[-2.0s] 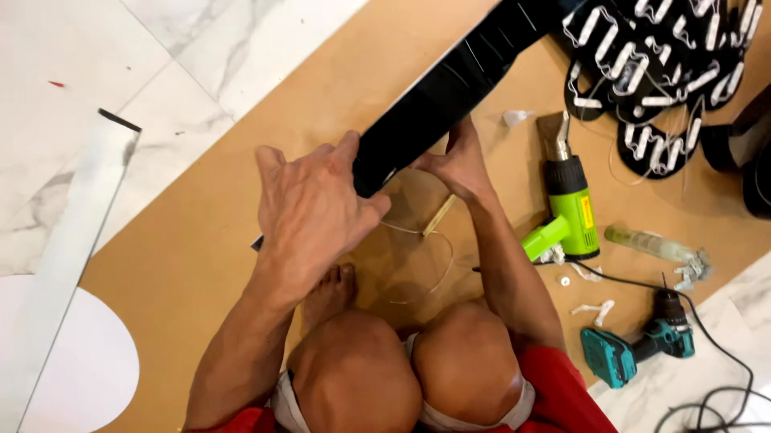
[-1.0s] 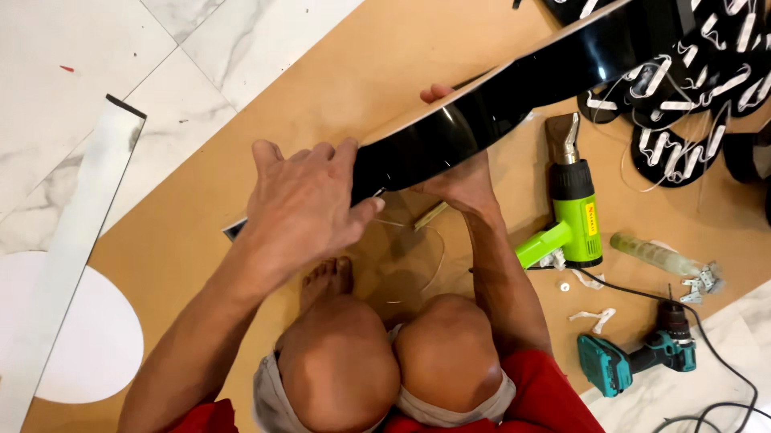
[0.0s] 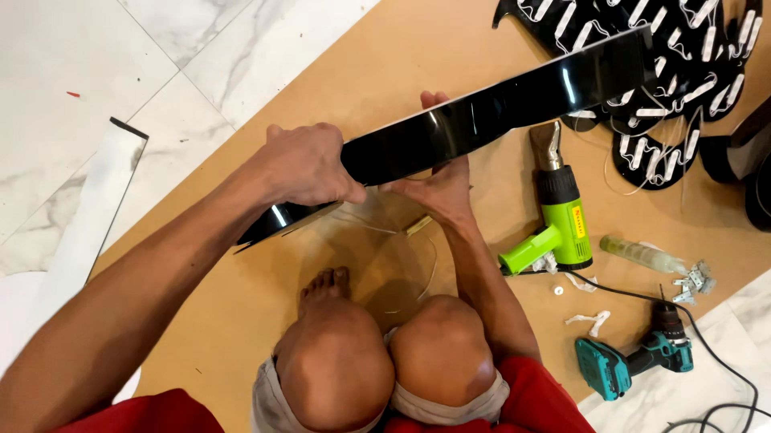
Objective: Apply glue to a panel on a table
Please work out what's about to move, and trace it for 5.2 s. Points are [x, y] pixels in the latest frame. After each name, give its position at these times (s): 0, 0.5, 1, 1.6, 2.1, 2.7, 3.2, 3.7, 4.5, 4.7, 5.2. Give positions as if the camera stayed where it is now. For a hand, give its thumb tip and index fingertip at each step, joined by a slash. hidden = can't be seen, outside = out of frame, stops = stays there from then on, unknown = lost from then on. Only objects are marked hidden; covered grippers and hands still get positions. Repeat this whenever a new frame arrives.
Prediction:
large M-shaped sign letter with black sides and tan panel: [443, 132] [439, 131] [439, 117] [426, 130] [416, 133] [393, 139] [386, 138] [366, 121] [367, 85] [353, 98] [344, 127]
left hand: [366, 195]/[329, 182] [364, 194]/[327, 175] [362, 191]/[324, 154] [348, 186]/[330, 159] [343, 198]/[333, 163] [316, 192]/[302, 155] [314, 182]/[307, 152] [314, 192]/[287, 128] [265, 112]/[250, 82] [232, 87]/[216, 52] [268, 66]/[258, 44]
right hand: [377, 184]/[439, 93] [375, 183]/[429, 103] [383, 168]/[418, 114] [377, 170]/[354, 164] [356, 174]/[363, 160] [364, 183]/[319, 117] [349, 183]/[356, 139] [350, 164]/[349, 110] [393, 42]/outside [411, 70]/[430, 30] [412, 123]/[426, 112]

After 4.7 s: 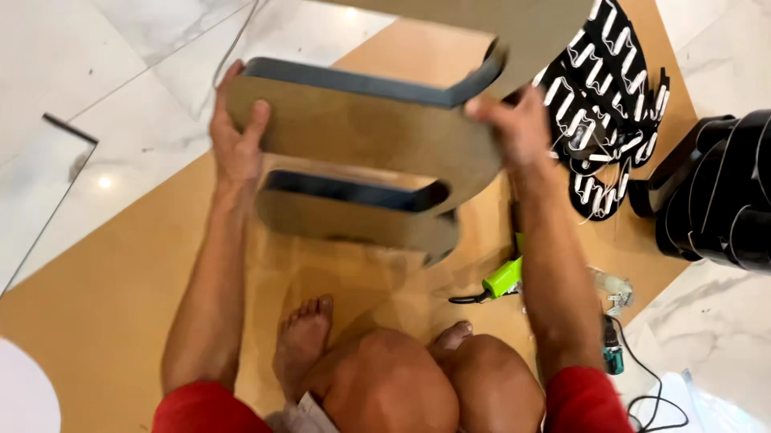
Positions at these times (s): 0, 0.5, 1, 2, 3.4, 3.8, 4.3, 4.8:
large M-shaped sign letter with black sides and tan panel: [392, 130] [353, 152] [344, 150] stops
left hand: [260, 104]/[234, 62] [282, 82]/[266, 56] [315, 79]/[305, 62] [402, 214]/[398, 190] [393, 242]/[394, 185] [386, 220]/[391, 176] [338, 227]/[387, 187] [350, 232]/[394, 182]
right hand: [463, 113]/[472, 76] [423, 153]/[428, 143] [411, 178]/[404, 186] [402, 195]/[407, 212] [410, 202]/[413, 189] [411, 203]/[412, 189] [412, 202]/[411, 190] [406, 206]/[394, 189]

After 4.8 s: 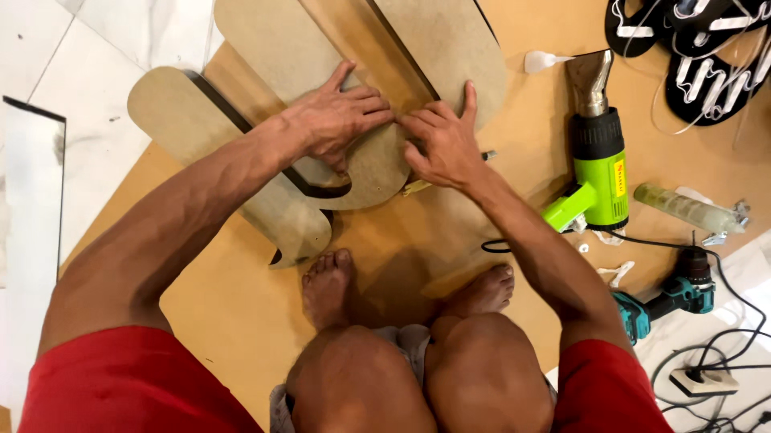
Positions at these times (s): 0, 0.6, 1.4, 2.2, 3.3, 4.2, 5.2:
small white glue bottle: [541, 60] [541, 60] [541, 60] [541, 58] [475, 113] [460, 108] [453, 110]
left hand: [347, 183]/[395, 112] [376, 148]/[397, 118] [396, 119]/[386, 118] [386, 116]/[392, 117] [394, 117]/[390, 120] [396, 117]/[389, 122] [391, 122]/[392, 121]
right hand: [409, 145]/[394, 122] [389, 131]/[390, 127] [398, 135]/[400, 131] [522, 64]/[548, 41] [478, 107]/[473, 103] [457, 100]/[456, 106] [449, 99]/[450, 111]

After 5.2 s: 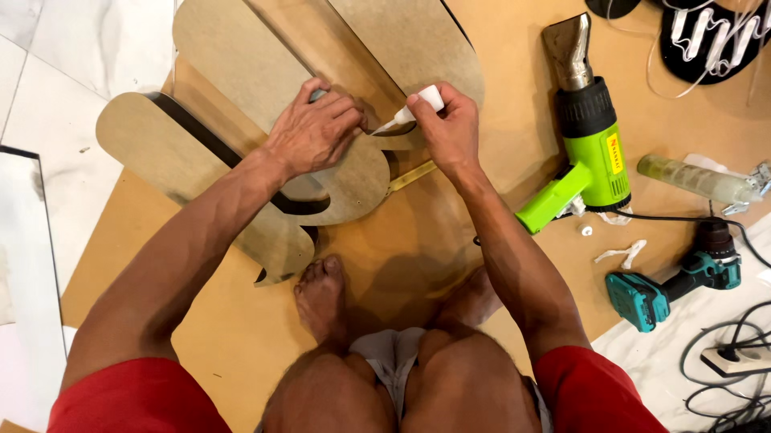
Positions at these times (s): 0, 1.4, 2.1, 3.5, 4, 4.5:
small white glue bottle: [418, 107] [413, 104] [523, 70] [505, 84] stops
right hand: [412, 96]/[416, 108] [405, 94]/[410, 101] [505, 74]/[519, 53] [372, 137]/[374, 137] [376, 141]/[384, 120] [375, 140]/[381, 116]

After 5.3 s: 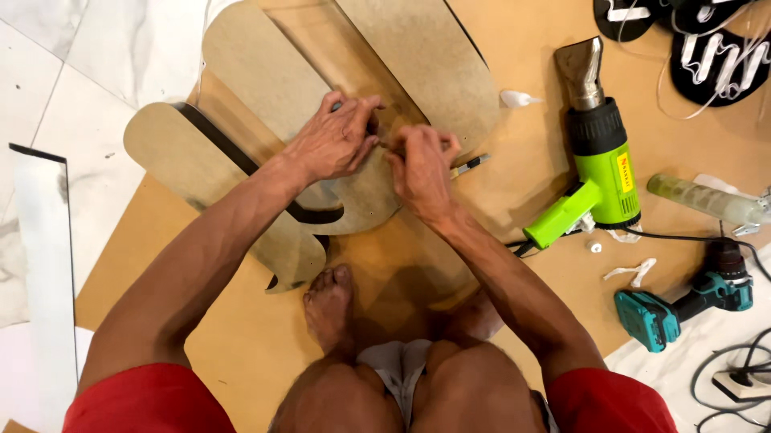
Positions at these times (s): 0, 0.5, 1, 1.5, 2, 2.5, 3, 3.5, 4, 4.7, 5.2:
large M-shaped sign letter with black sides and tan panel: [306, 106] [307, 112] [305, 116] [310, 114] [309, 121] [312, 65] [313, 78] [314, 82] [303, 90] stops
left hand: [376, 143]/[383, 103] [380, 146]/[377, 129] [373, 142]/[366, 135] [350, 116]/[361, 65] [373, 234]/[340, 196] [348, 197]/[337, 174] [331, 207]/[301, 169] [282, 158]/[197, 139] [261, 157]/[196, 137] [360, 214]/[351, 180] [367, 207]/[354, 180]
right hand: [389, 157]/[393, 149] [434, 137]/[425, 128] [421, 142]/[427, 127] [426, 140]/[426, 134] [414, 166]/[407, 151] [419, 125]/[412, 110] [364, 203]/[349, 167] [354, 203]/[344, 169] [346, 215]/[337, 191] [385, 188]/[397, 169] [371, 198]/[379, 196]

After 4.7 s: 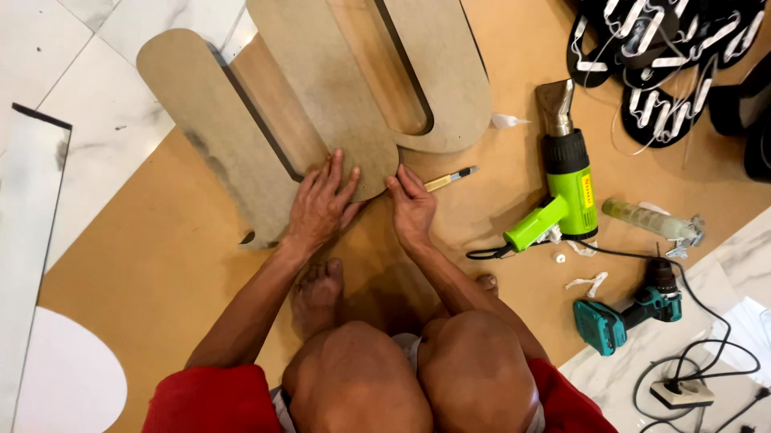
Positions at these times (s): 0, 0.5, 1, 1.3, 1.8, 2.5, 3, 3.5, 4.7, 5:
large M-shaped sign letter with black sides and tan panel: [323, 87] [324, 84] [324, 79] [325, 74] [323, 72] [323, 71] [323, 75] [322, 79] [243, 34] [211, 43]
left hand: [361, 203]/[360, 168] [370, 196]/[361, 170] [391, 183]/[378, 133] [394, 178]/[391, 134] [384, 183]/[399, 125] [391, 166]/[405, 116] [384, 164]/[397, 94] [331, 137]/[387, 106] [314, 96]/[318, 26] [369, 170]/[292, 60]
right hand: [386, 181]/[399, 166] [372, 190]/[378, 190] [398, 156]/[413, 140] [397, 153]/[412, 136] [395, 148]/[412, 135] [396, 150]/[409, 135] [394, 150]/[408, 139] [400, 154]/[412, 135] [387, 123]/[412, 110] [377, 166]/[392, 152]

